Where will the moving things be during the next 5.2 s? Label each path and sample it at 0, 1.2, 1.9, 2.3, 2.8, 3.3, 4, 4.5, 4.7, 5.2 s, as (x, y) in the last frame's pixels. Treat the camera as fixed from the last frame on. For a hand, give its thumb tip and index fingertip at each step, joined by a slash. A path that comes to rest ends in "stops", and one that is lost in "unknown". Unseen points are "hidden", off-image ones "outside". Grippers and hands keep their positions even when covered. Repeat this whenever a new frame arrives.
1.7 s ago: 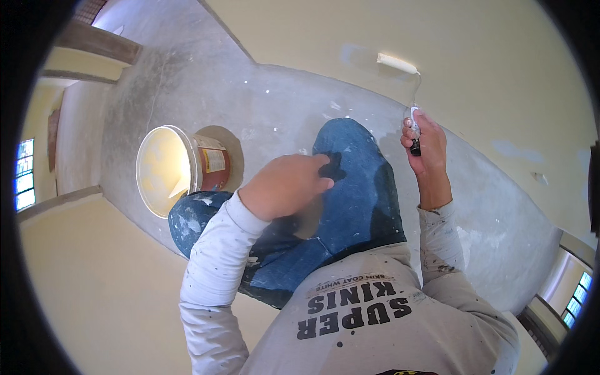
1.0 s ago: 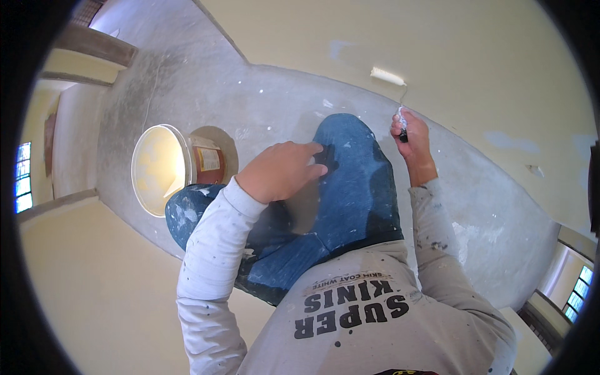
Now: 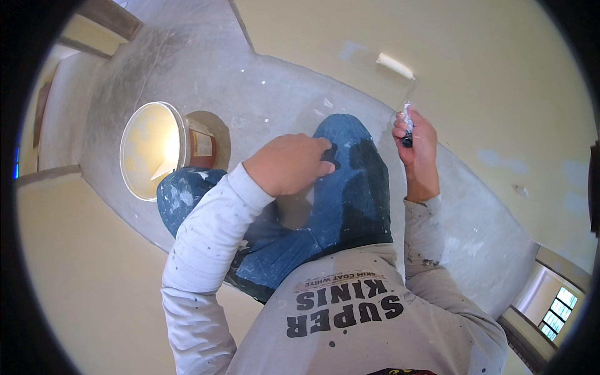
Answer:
small paint roller: (409, 92) (387, 86) (369, 89) (370, 81) (366, 77) (373, 71) (371, 69) (353, 80) (365, 70) (368, 88)
right hand: (409, 109)/(406, 108) (385, 99)/(383, 101) (370, 95)/(366, 97) (369, 89)/(366, 92) (361, 86)/(359, 88) (368, 85)/(365, 86) (366, 83)/(363, 84) (350, 86)/(348, 88) (359, 84)/(356, 86) (364, 98)/(360, 99)

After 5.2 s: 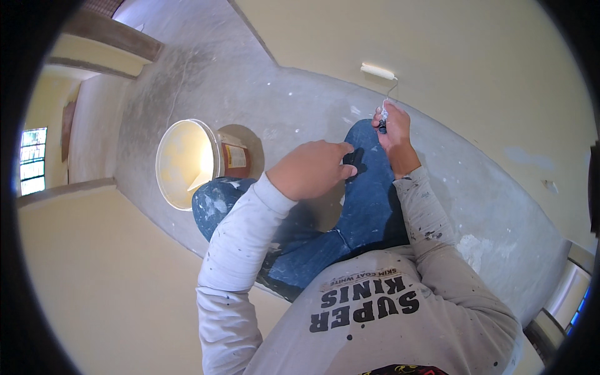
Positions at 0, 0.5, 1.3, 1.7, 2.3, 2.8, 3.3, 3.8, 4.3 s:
small paint roller: (388, 92) (408, 84) (392, 92) (395, 83) (395, 93) (406, 101) (414, 93) (403, 100) (423, 105)
right hand: (386, 103)/(382, 104) (407, 99)/(402, 99) (389, 102)/(386, 103) (394, 93)/(390, 95) (394, 100)/(390, 102) (407, 108)/(405, 109) (415, 106)/(410, 105) (403, 107)/(401, 107) (425, 117)/(421, 118)

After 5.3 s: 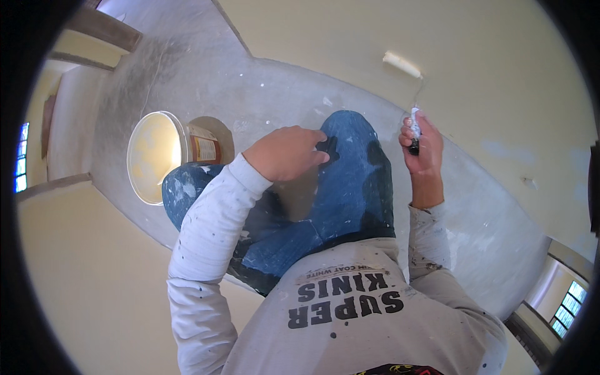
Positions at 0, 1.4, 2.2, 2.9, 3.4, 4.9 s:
small paint roller: (415, 96) (392, 85) (375, 92) (388, 97) (391, 76) (311, 108)
left hand: (325, 156)/(320, 139) (328, 157)/(322, 140) (327, 154)/(320, 137) (324, 155)/(318, 137) (326, 154)/(321, 136) (337, 247)/(333, 241)
right hand: (420, 114)/(415, 114) (398, 97)/(393, 98) (376, 98)/(373, 100) (391, 105)/(387, 106) (395, 95)/(389, 94) (324, 145)/(321, 131)

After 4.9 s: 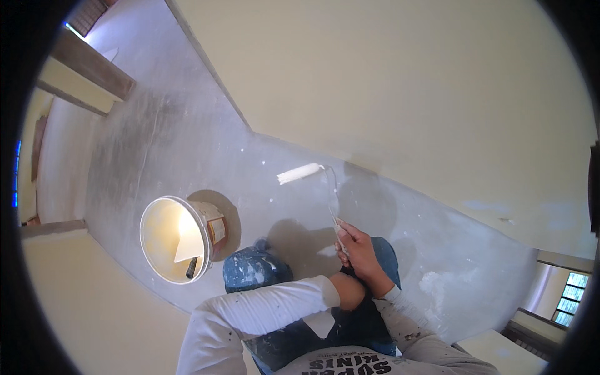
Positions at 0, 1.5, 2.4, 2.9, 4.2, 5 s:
small paint roller: (330, 204) (203, 196) (192, 220) (187, 223) (174, 231) (365, 201)
left hand: (354, 301)/(349, 297) (232, 343)/(236, 351) (284, 331)/(266, 340) (285, 332)/(265, 340) (255, 331)/(239, 337) (165, 328)/(171, 331)
right hand: (342, 233)/(337, 221) (206, 232)/(215, 226) (194, 227)/(195, 229) (189, 225)/(191, 228) (176, 234)/(178, 237) (448, 367)/(402, 322)

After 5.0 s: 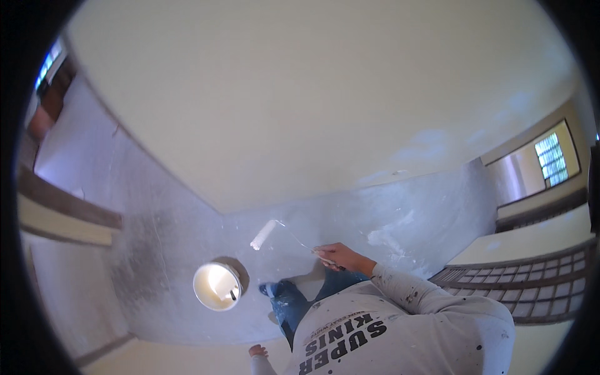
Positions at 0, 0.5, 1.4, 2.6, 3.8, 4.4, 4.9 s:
small paint roller: (294, 237) (383, 194) (445, 167) (449, 147) (449, 151) stops
left hand: (255, 340)/(258, 340) (302, 260)/(301, 258) (326, 274)/(324, 274) (375, 274)/(372, 275) (379, 280)/(373, 283) stops
right hand: (321, 253)/(313, 251) (402, 218)/(394, 216) (451, 182)/(445, 179) (453, 159)/(451, 158) stops

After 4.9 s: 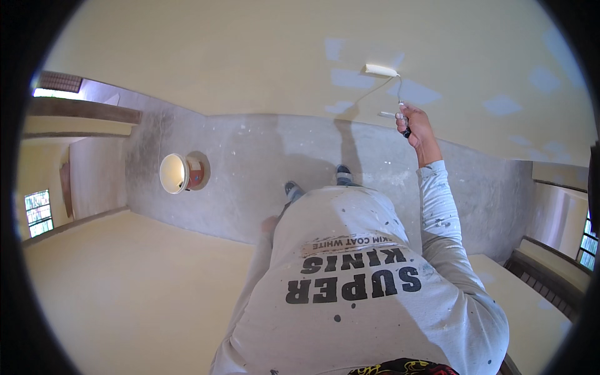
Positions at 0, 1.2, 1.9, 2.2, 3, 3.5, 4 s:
small paint roller: (399, 93) (409, 95) (414, 84) (407, 90) (400, 92) (395, 80) (382, 84)
right hand: (404, 107)/(400, 104) (413, 111)/(409, 107) (418, 104)/(413, 100) (413, 105)/(408, 102) (404, 104)/(400, 103) (402, 95)/(397, 93) (387, 93)/(383, 93)

